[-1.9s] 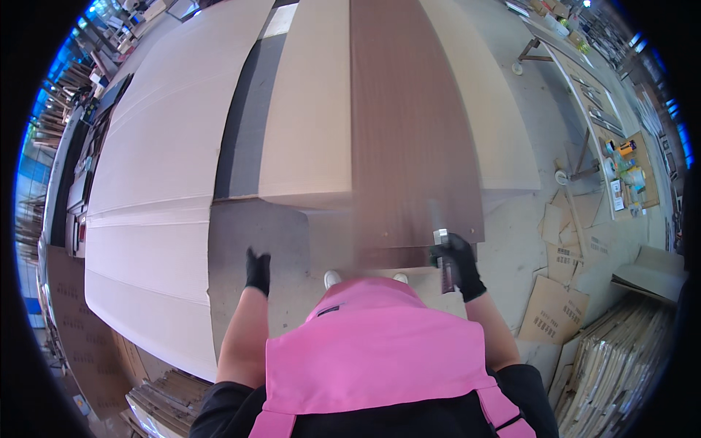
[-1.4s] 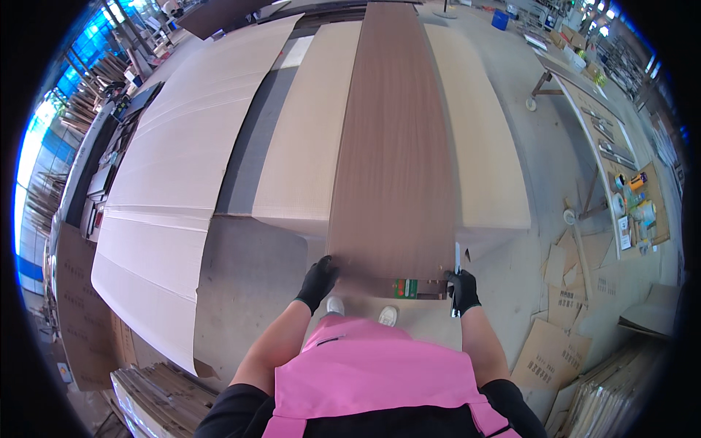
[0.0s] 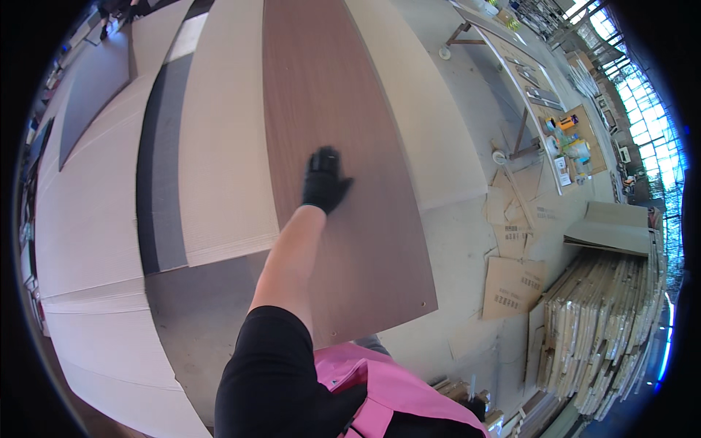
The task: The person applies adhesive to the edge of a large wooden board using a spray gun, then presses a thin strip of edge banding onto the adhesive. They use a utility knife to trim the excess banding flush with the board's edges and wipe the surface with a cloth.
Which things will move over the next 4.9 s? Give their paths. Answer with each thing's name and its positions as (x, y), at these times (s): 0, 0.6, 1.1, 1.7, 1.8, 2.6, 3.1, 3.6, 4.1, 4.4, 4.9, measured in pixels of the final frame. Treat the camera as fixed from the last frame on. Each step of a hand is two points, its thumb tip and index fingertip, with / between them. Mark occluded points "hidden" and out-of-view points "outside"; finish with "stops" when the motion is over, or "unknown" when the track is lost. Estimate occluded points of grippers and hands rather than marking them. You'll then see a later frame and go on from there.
utility knife: hidden hidden (492, 334) (507, 343) (503, 340) (485, 334) (490, 350) (497, 351) (476, 385) (481, 353) (503, 314)
left hand: (353, 188)/(339, 158) (336, 177)/(321, 151) (316, 310)/(300, 292) (411, 311)/(404, 289) (406, 322)/(405, 299) (361, 331)/(349, 307) (353, 311)/(338, 292) (410, 298)/(412, 276) (397, 229)/(392, 203) (425, 294)/(428, 279) (382, 276)/(377, 263)
right hand: (461, 401)/(461, 403) (470, 393)/(472, 393) (484, 336)/(485, 337) (498, 346)/(499, 346) (497, 347)/(497, 347) (478, 333)/(479, 336) (485, 355)/(486, 357) (489, 351)/(490, 353) (470, 390)/(470, 393) (474, 361)/(474, 363) (498, 326)/(497, 328)

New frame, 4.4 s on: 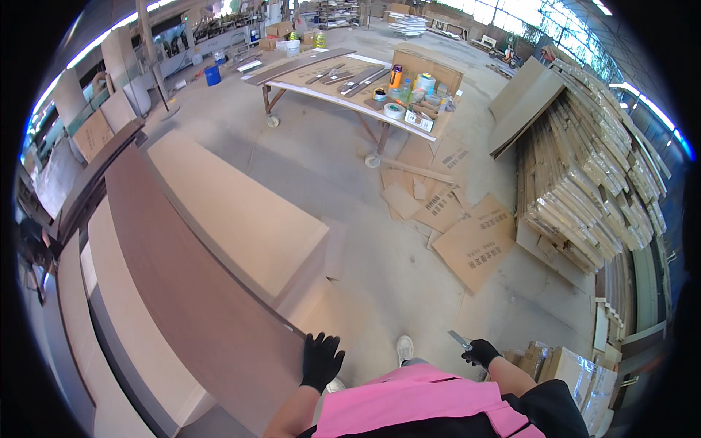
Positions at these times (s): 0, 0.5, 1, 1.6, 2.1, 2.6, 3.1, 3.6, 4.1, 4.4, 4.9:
utility knife: (464, 344) (467, 287) (432, 191) (395, 114) (390, 117) (373, 90) (353, 150) (279, 261) (233, 316) stops
touch-up marker pen: hidden hidden hidden hidden hidden (369, 102) (378, 187) (375, 323) (318, 402) (308, 405) (312, 403)
left hand: (342, 352)/(336, 338) (300, 361)/(293, 354) (333, 271)/(328, 269) (354, 198)/(350, 203) (384, 209)/(379, 214) (374, 126)/(363, 118) (385, 184)/(372, 188) (379, 316)/(371, 325) (319, 398)/(317, 403) stops
right hand: (463, 356)/(467, 356) (471, 302)/(472, 303) (445, 246)/(449, 246) (396, 122)/(396, 120) (394, 116)/(393, 117) (376, 97)/(375, 99) (362, 158)/(358, 166) (290, 267)/(287, 274) (236, 327)/(235, 329) (237, 323)/(238, 322) (237, 322)/(239, 321)

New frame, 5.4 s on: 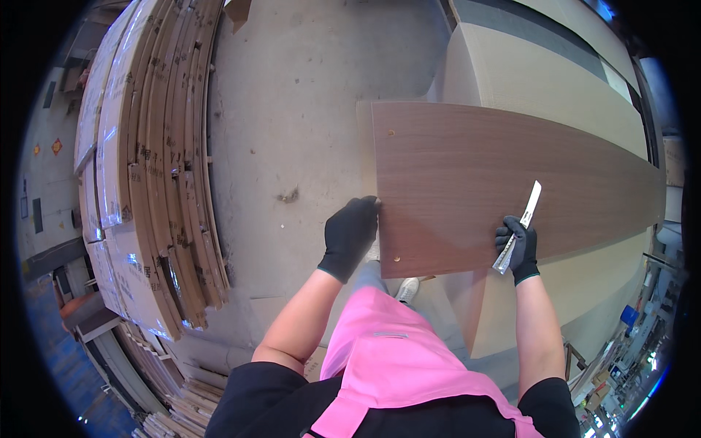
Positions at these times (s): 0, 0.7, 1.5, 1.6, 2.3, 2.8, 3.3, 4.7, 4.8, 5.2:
utility knife: (520, 227) (521, 226) (520, 227) (520, 227) (518, 229) (524, 230) (523, 229) (499, 357) (504, 369) (495, 411)
touch-up marker pen: (377, 201) (368, 169) (361, 184) (362, 199) (354, 144) (380, 272) (412, 210) (404, 310) (446, 336) (486, 410)
left hand: (368, 208)/(374, 200) (375, 184)/(371, 182) (382, 169)/(377, 185) (381, 185)/(376, 200) (373, 145)/(369, 154) (394, 275)/(387, 278) (413, 217)/(411, 214) (409, 315)/(408, 314) (447, 343)/(446, 335) (479, 409)/(479, 405)
right hand: (508, 218)/(508, 219) (509, 218)/(511, 220) (508, 220)/(508, 221) (508, 220)/(507, 221) (507, 222)/(506, 224) (512, 218)/(520, 225) (511, 218)/(516, 222) (490, 356)/(490, 349) (496, 370)/(495, 364) (486, 413)/(485, 410)

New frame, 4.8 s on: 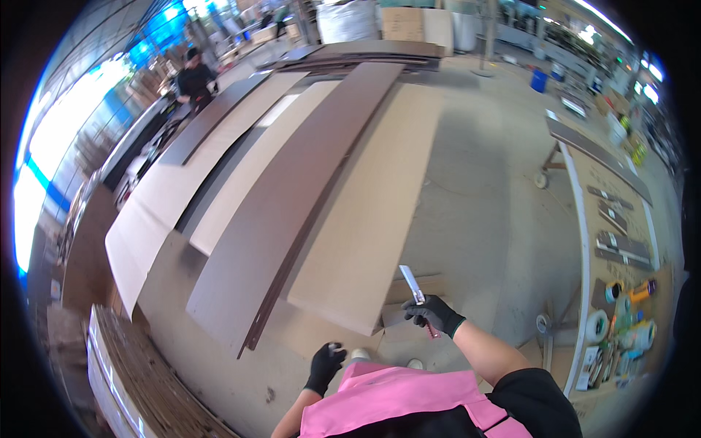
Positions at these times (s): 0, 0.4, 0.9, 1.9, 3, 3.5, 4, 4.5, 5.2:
utility knife: (418, 299) (489, 311) (595, 350) (556, 274) (287, 307) (296, 326) (278, 376) (278, 365) (260, 329)
touch-up marker pen: (335, 349) (483, 324) (591, 349) hidden hidden hidden hidden hidden hidden
left hand: (342, 351)/(340, 349) (468, 336)/(467, 333) (426, 297)/(422, 295) (361, 431)/(355, 427) (209, 384)/(206, 379) (231, 284)/(225, 264) (273, 274)/(281, 255) (225, 264)/(228, 263) (182, 388)/(184, 389)
right hand: (407, 310)/(405, 309) (477, 327)/(477, 327) (588, 344)/(584, 347) (553, 275)/(552, 276) (280, 315)/(284, 318) (287, 329)/(291, 334) (270, 371)/(273, 375) (271, 359)/(279, 361) (254, 333)/(269, 317)

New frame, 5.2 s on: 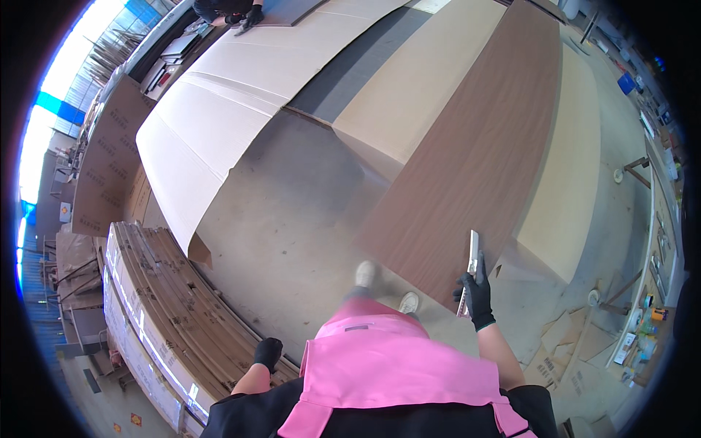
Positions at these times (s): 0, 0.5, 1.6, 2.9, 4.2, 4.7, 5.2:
utility knife: (470, 270) (392, 265) (388, 211) (454, 89) (356, 335) (438, 420) (530, 377)
left hand: (280, 344)/(281, 345) (244, 216)/(243, 195) (232, 207)/(236, 178) (237, 187)/(234, 177) (292, 244)/(289, 223) (442, 285)/(445, 255) (488, 256)/(497, 230)
right hand: (465, 277)/(480, 256) (384, 267)/(408, 252) (383, 202)/(403, 209) (449, 83)/(463, 81) (343, 352)/(364, 332) (427, 423)/(445, 412) (449, 429)/(449, 428)

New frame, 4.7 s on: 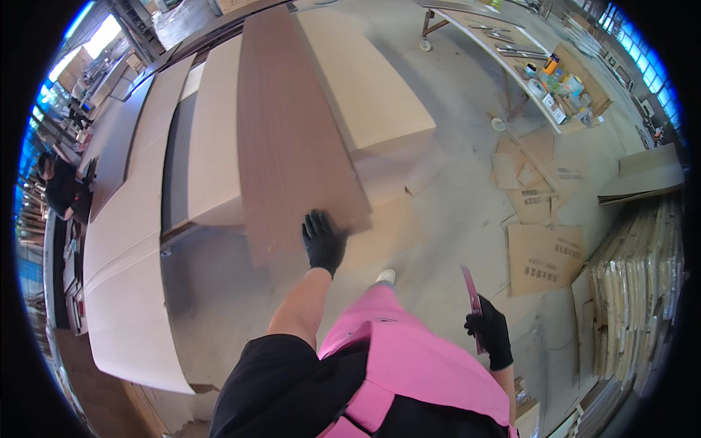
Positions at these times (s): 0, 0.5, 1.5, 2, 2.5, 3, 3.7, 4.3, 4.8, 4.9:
utility knife: (475, 307) (498, 201) (499, 97) (462, 48) (407, 26) (366, 28) (377, 43) (388, 62) (437, 106) (445, 117)
left hand: (347, 231)/(325, 212) (357, 182)/(342, 162) (318, 142)/(298, 155) (307, 84)/(287, 89) (310, 66)/(293, 73) (447, 69)/(451, 79) (451, 59)/(455, 68) (461, 67)/(466, 74) (481, 83)/(484, 90) (482, 84)/(485, 88)
right hand: (470, 318)/(472, 297) (512, 306)/(512, 306) (500, 99)/(499, 99) (462, 50)/(462, 50) (409, 28)/(409, 28) (371, 26)/(370, 27) (363, 56)/(359, 56) (390, 58)/(388, 58) (435, 102)/(434, 103) (445, 113)/(443, 114)

